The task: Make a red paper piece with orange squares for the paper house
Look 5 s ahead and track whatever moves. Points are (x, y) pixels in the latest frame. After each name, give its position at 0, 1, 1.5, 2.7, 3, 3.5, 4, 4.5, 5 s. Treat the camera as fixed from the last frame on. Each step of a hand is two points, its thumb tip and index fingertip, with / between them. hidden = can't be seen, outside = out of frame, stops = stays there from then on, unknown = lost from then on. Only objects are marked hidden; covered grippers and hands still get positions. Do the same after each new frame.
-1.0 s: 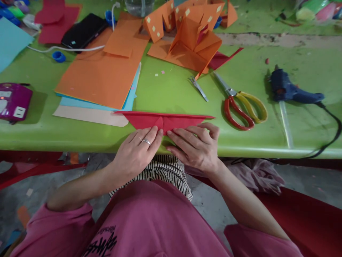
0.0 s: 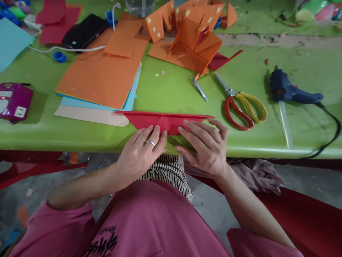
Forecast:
left hand: (161, 146)/(165, 132) (151, 135)/(157, 123) (152, 128)/(155, 118) (151, 130)/(159, 122) (152, 130)/(160, 121) (152, 130)/(161, 122) (155, 147)/(162, 133) (154, 154)/(155, 130) (170, 162)/(166, 132)
right hand: (175, 144)/(176, 128) (164, 144)/(163, 130) (163, 144)/(161, 127) (158, 148)/(162, 127) (160, 146)/(165, 128) (160, 148)/(163, 129) (161, 147)/(160, 131) (159, 147)/(160, 130) (168, 151)/(168, 131)

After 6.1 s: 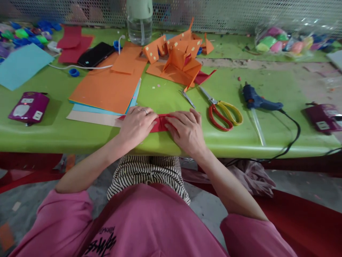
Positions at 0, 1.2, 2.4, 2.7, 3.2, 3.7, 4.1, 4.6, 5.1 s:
left hand: (156, 120)/(156, 117) (155, 127)/(156, 121) (151, 122)/(152, 126) (152, 121)/(152, 125) (153, 118)/(153, 120) (150, 118)/(150, 120) (145, 125)/(151, 123) (144, 126)/(152, 122) (143, 126)/(154, 120)
right hand: (167, 123)/(164, 119) (164, 134)/(167, 123) (164, 134)/(164, 125) (164, 121)/(161, 118) (160, 120)/(159, 120) (159, 118)/(157, 120) stops

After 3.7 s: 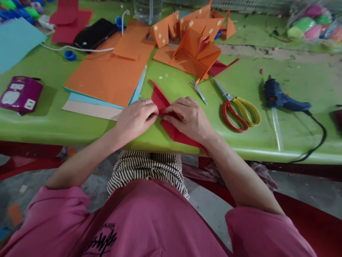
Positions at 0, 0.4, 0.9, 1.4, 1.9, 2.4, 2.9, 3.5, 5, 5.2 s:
left hand: (155, 113)/(154, 116) (148, 121)/(156, 119) (147, 122)/(157, 118) (147, 123)/(159, 115) (148, 122)/(157, 116) (147, 123)/(159, 115) (160, 114)/(159, 114) (159, 112)/(155, 114) (153, 112)/(159, 109) (155, 114)/(160, 114)
right hand: (165, 114)/(163, 115) (164, 115)/(164, 118) (163, 115)/(163, 117) (164, 114)/(162, 116) (165, 115)/(162, 116) (170, 114)/(167, 113) (171, 116)/(167, 115) (170, 114)/(169, 115) (170, 114)/(169, 113) (170, 112)/(169, 112)

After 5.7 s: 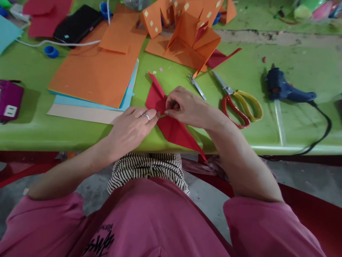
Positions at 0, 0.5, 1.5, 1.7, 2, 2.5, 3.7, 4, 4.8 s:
folded red paper piece: (164, 113) (165, 112) (173, 107) (175, 106) (177, 105) (177, 104) (155, 114) (154, 113) (160, 102)
left hand: (149, 121)/(157, 115) (141, 122)/(156, 116) (151, 123)/(162, 109) (153, 103)/(169, 93) (153, 82)/(161, 79) (148, 83)/(150, 84) (149, 108)/(158, 112) (149, 102)/(162, 101) (145, 110)/(152, 96)
right hand: (167, 112)/(169, 110) (170, 110)/(166, 111) (193, 126)/(181, 116) (186, 128)/(178, 113) (185, 131)/(185, 112) (186, 130)/(185, 113) (167, 123)/(165, 117) (167, 119)/(167, 116) (175, 91)/(172, 98)

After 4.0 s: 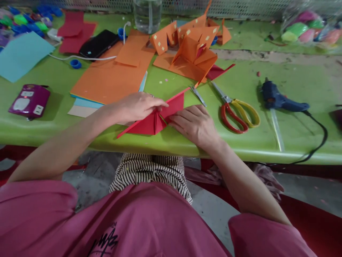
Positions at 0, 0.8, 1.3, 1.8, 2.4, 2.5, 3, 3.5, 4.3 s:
folded red paper piece: (159, 116) (165, 107) (162, 105) (175, 95) (172, 117) (171, 117) (171, 117) (172, 117) (174, 119)
left hand: (155, 107)/(166, 106) (153, 112)/(158, 101) (150, 99)/(158, 99) (151, 109)/(156, 99) (162, 112)/(174, 113) (161, 112)/(173, 114) (164, 112)/(177, 108) (167, 115)/(176, 110) (181, 116)/(178, 117)
right hand: (170, 122)/(171, 120) (179, 97)/(176, 104) (179, 90)/(175, 89) (184, 101)/(176, 100) (186, 123)/(181, 121) (184, 125)/(181, 121) (184, 121)/(184, 120) (186, 117)/(184, 118) (186, 120)/(185, 120)

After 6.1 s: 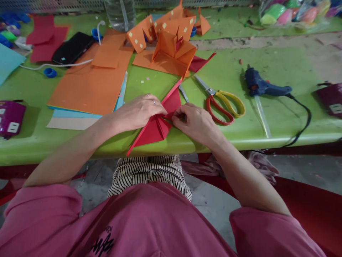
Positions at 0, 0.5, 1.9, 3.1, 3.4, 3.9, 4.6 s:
folded red paper piece: (161, 119) (161, 119) (161, 119) (166, 121) (162, 118) (159, 115) (169, 50)
left hand: (155, 112)/(167, 116) (155, 112)/(163, 117) (155, 118)/(165, 118) (160, 119)/(169, 119) (146, 108)/(164, 104) (141, 106)/(150, 102) (140, 70)/(149, 76)
right hand: (175, 118)/(175, 119) (175, 118)/(176, 119) (176, 117)/(176, 119) (184, 130)/(176, 124) (183, 125)/(177, 115) (163, 109)/(155, 105) (150, 49)/(150, 62)

